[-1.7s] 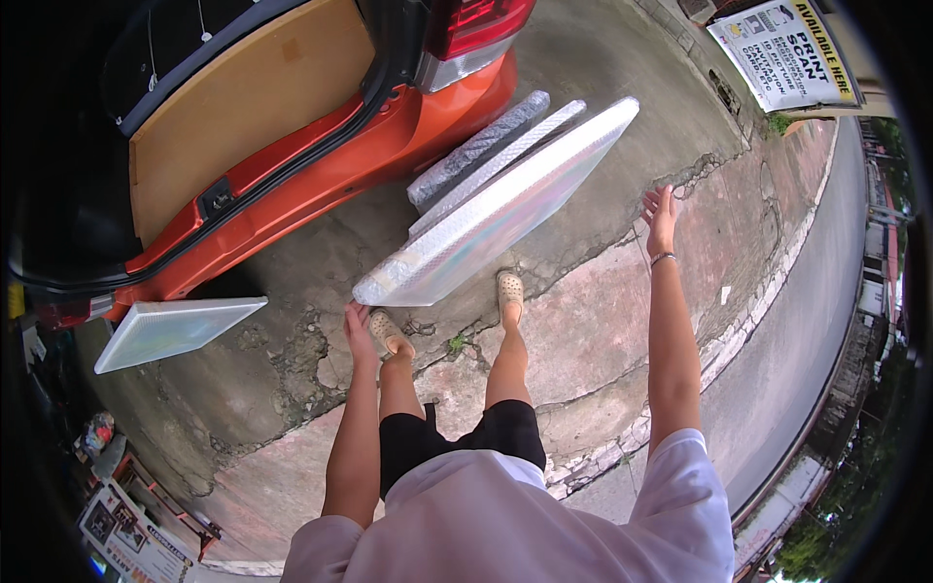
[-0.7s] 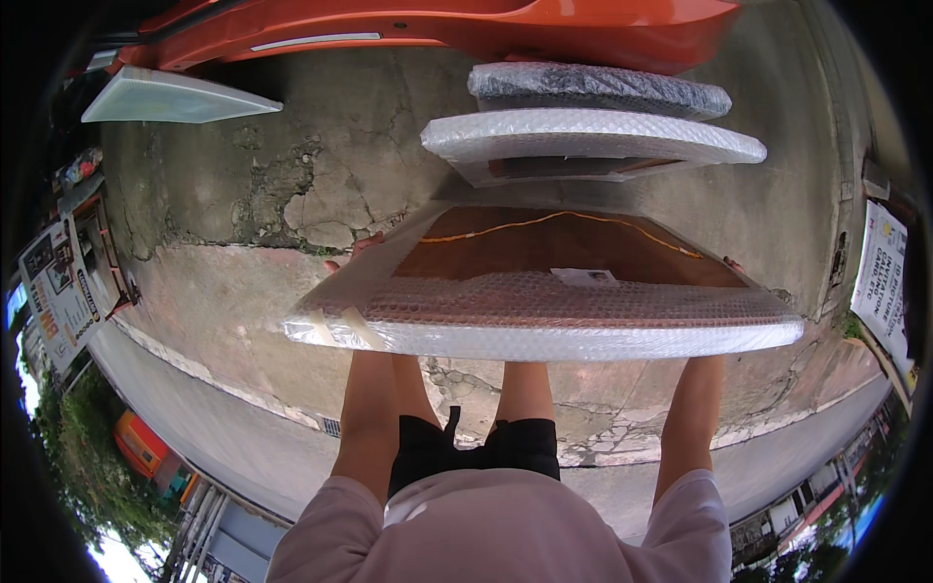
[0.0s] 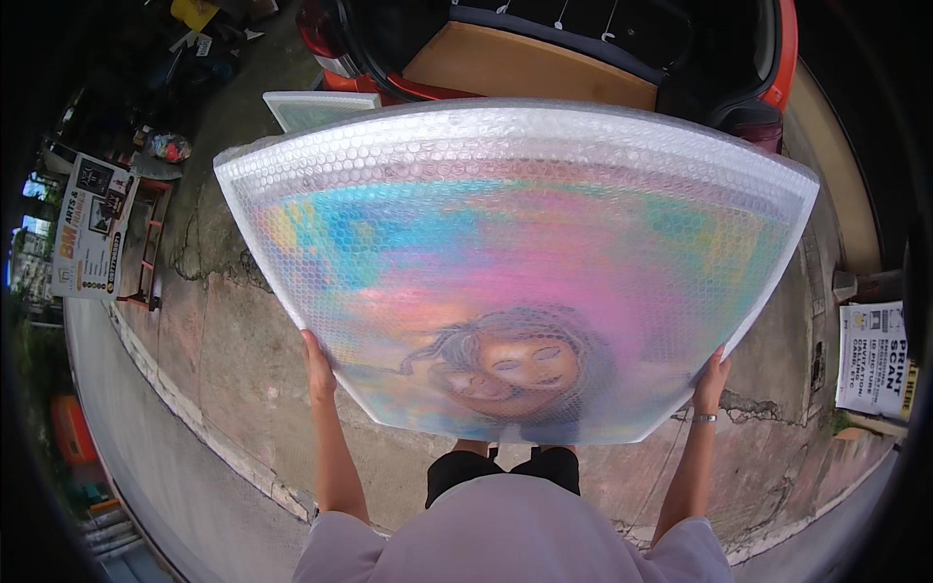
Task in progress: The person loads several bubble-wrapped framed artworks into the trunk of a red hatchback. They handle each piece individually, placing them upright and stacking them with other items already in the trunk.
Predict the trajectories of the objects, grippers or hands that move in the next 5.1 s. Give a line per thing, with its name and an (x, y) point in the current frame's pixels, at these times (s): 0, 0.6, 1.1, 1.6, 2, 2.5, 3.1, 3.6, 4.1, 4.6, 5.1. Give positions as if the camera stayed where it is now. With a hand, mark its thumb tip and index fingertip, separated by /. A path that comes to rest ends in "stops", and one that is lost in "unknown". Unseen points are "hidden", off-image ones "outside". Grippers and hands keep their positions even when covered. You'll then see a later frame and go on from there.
bubble-wrapped mother-and-child painting: (518, 291) (488, 211) (522, 103) (503, 133) (508, 149) (529, 101) (536, 92) (538, 94) (539, 98) (556, 121) (564, 122)
bubble-wrapped colorful painting with black backing: (669, 266) (669, 266) (669, 266) (669, 266) (669, 266) (669, 266) (669, 266) (669, 266) (669, 266) (669, 266) (603, 415)
left hand: (298, 339)/(314, 323) (300, 250)/(300, 260) (371, 71)/(366, 90) (389, 35)/(372, 56) (400, 26)/(385, 36) (384, 39)/(386, 53) (379, 53)/(379, 52) (379, 54)/(371, 58) (459, 99)/(457, 55) (470, 139)/(481, 97) (530, 215)/(536, 180)
right hand: (722, 352)/(715, 345) (698, 262)/(692, 272) (702, 157)/(698, 183) (692, 197)/(689, 221) (702, 204)/(706, 230) (698, 207)/(702, 227) (693, 216)/(692, 234) (689, 209)/(708, 231) (606, 157)/(657, 153) (567, 241)/(601, 238) (601, 464)/(614, 485)

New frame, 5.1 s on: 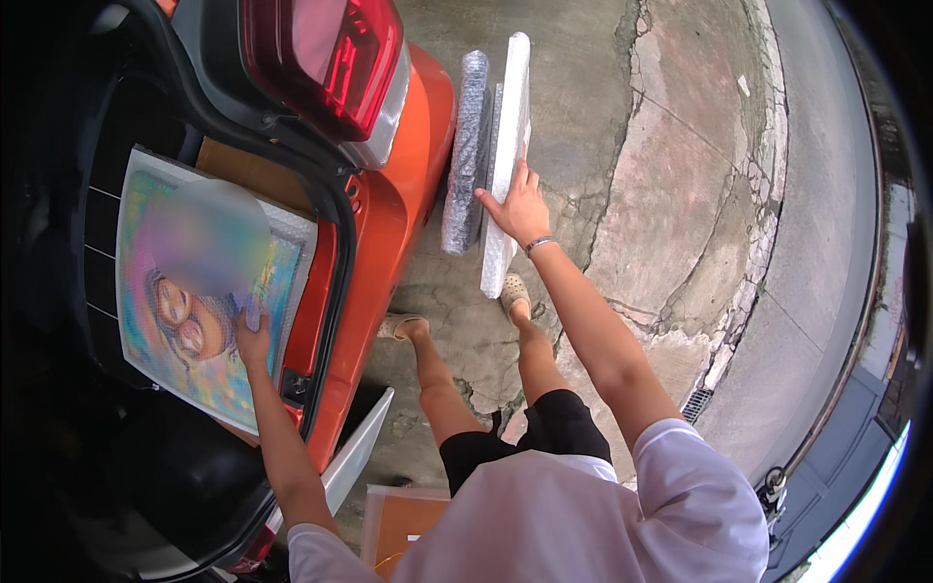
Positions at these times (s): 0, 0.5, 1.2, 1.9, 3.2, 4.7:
bubble-wrapped mother-and-child painting: (208, 289) (205, 308) stops
bubble-wrapped colorful painting with black backing: (506, 160) (563, 170) (653, 220) (633, 229) (585, 314) (327, 503)
left hand: (262, 310)/(243, 307) (579, 307)/(574, 262) (533, 341)/(523, 330) (515, 234)/(486, 212) (467, 489)/(468, 448) (317, 572)/(304, 552)
right hand: (483, 192)/(524, 162) (568, 205)/(590, 190) (713, 254)/(713, 231) (671, 258)/(677, 247) unknown

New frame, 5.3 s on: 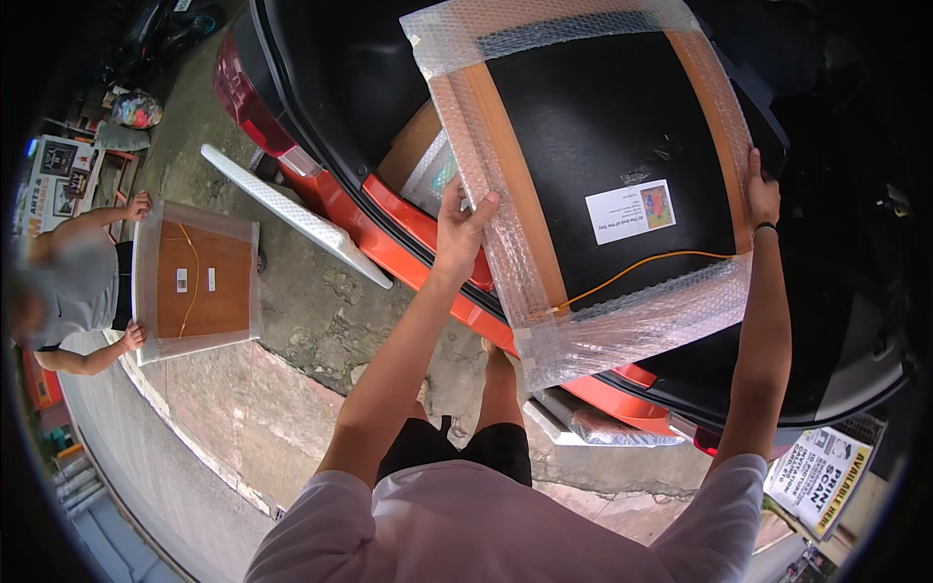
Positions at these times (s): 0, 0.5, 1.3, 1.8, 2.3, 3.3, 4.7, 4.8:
bubble-wrapped colorful painting with black backing: (598, 182) (567, 183) (562, 183) (561, 194) (559, 192) (567, 194) stops
left hand: (495, 197)/(477, 174) (541, 235)/(522, 241) (436, 152)/(415, 146) (426, 164)/(410, 157) (428, 163)/(412, 153) (463, 446)/(465, 437) (349, 487)/(348, 483) (335, 489)/(334, 486)
right hand: (753, 152)/(755, 172) (664, 115)/(670, 121) (675, 265)/(679, 279) (643, 279)/(651, 293) (640, 279)/(646, 293) (584, 455)/(597, 448) (373, 363)/(379, 339) (342, 338)/(348, 313)

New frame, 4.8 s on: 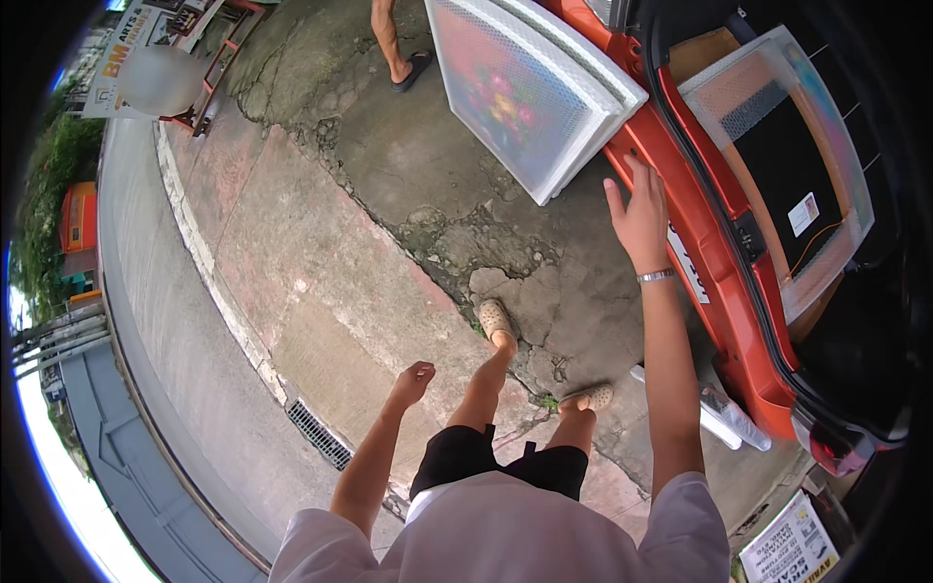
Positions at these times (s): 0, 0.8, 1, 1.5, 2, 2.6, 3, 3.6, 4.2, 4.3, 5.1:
bubble-wrapped flower painting: (513, 99) (483, 60) (461, 89) (446, 107) (457, 172) (602, 569) (761, 369) (761, 321) (738, 313) (739, 315) (761, 295)
left hand: (432, 371)/(430, 366) (377, 185)/(377, 190) (388, 96)/(376, 76) (375, 57)/(389, 39) (367, 143)/(383, 166) (542, 319)/(553, 360) (725, 122)/(710, 121) (782, 62)/(747, 43) (739, 25)/outside (745, 27)/outside (664, 53)/(638, 36)
right hand: (611, 183)/(631, 160) (533, 100)/(560, 72) (501, 128)/(520, 101) (443, 126)/(458, 101) (287, 233)/(370, 155) unknown

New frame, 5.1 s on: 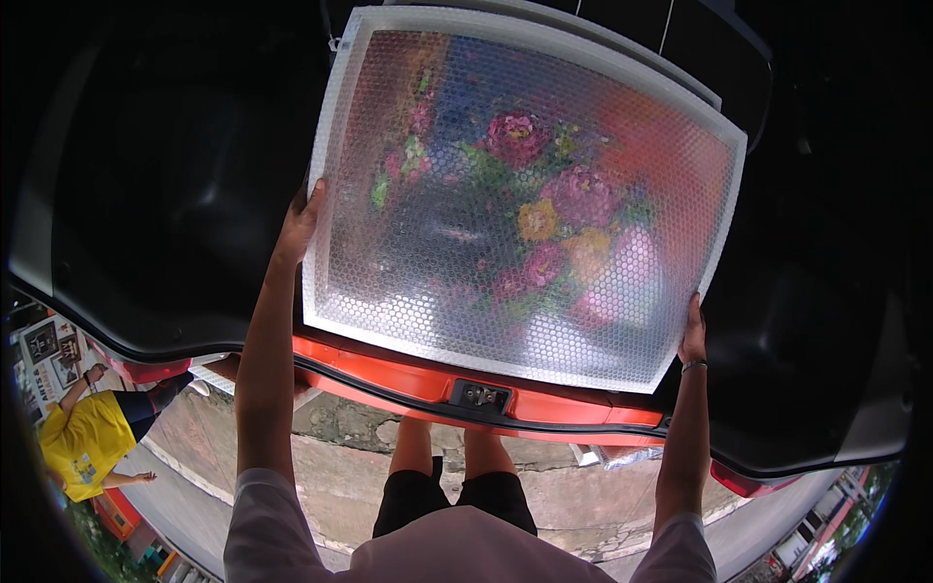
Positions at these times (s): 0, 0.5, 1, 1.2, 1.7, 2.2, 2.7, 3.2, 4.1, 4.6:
bubble-wrapped flower painting: (518, 207) (518, 208) (513, 212) (513, 211) (510, 221) (519, 219) (514, 219) (516, 225) (510, 223) (538, 218)
bubble-wrapped green landscape painting with plywood backing: (216, 376) (216, 376) (216, 376) (216, 376) (216, 376) (216, 376) (216, 376) (216, 376) (216, 376) (233, 407)
left hand: (324, 184)/(319, 175) (317, 206)/(317, 200) (298, 202)/(326, 200) (298, 198)/(322, 190) (280, 211)/(300, 202) (304, 219)/(312, 215) (289, 251)/(294, 245) (302, 260)/(301, 254) (421, 465)/(412, 459) (309, 519)/(313, 517)
right hand: (696, 295)/(678, 293) (690, 307)/(672, 302) (692, 301)/(671, 293) (690, 296)/(671, 288) (683, 306)/(666, 297) (667, 294)/(652, 289) (660, 319)/(637, 315) (672, 320)/(653, 315) (569, 357)/(569, 340) (264, 402)/(262, 382)

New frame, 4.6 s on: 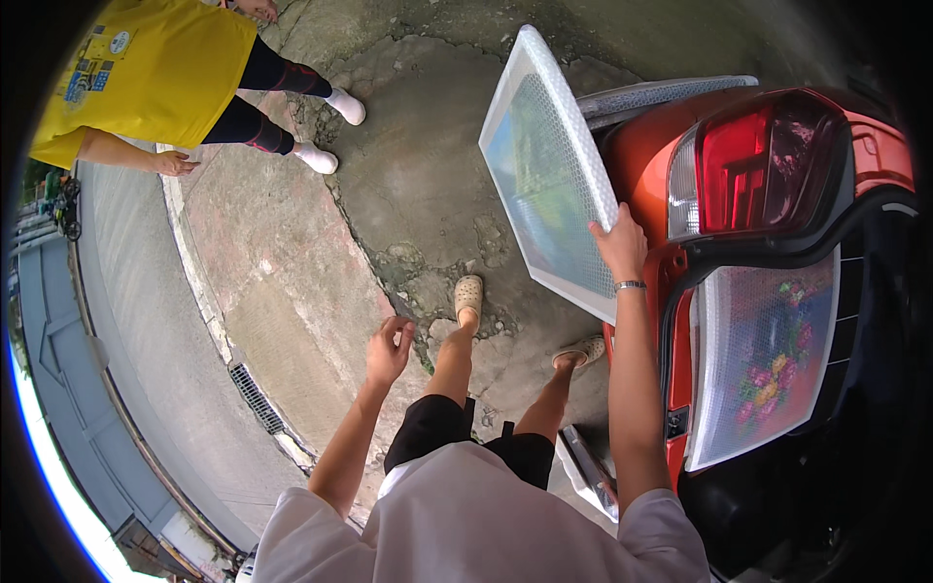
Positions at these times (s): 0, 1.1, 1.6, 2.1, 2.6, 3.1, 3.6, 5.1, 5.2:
bubble-wrapped green landscape painting with plywood backing: (551, 178) (634, 550) (466, 577) outside (579, 531) (673, 442) (703, 400) (699, 379) (707, 374)
left hand: (411, 327)/(408, 326) (515, 376)/(538, 379) (484, 468)/(477, 459) (576, 489)/(576, 463) (611, 417)/(615, 383) (720, 318)/(702, 287) (738, 304)/(715, 277) (734, 283)/(710, 264) (740, 280)/(719, 257)
right hand: (593, 222)/(617, 214) outside outside outside outside (662, 557)/(657, 552) (688, 528)/(682, 522) (680, 528)/(668, 523) (679, 532)/(668, 525)

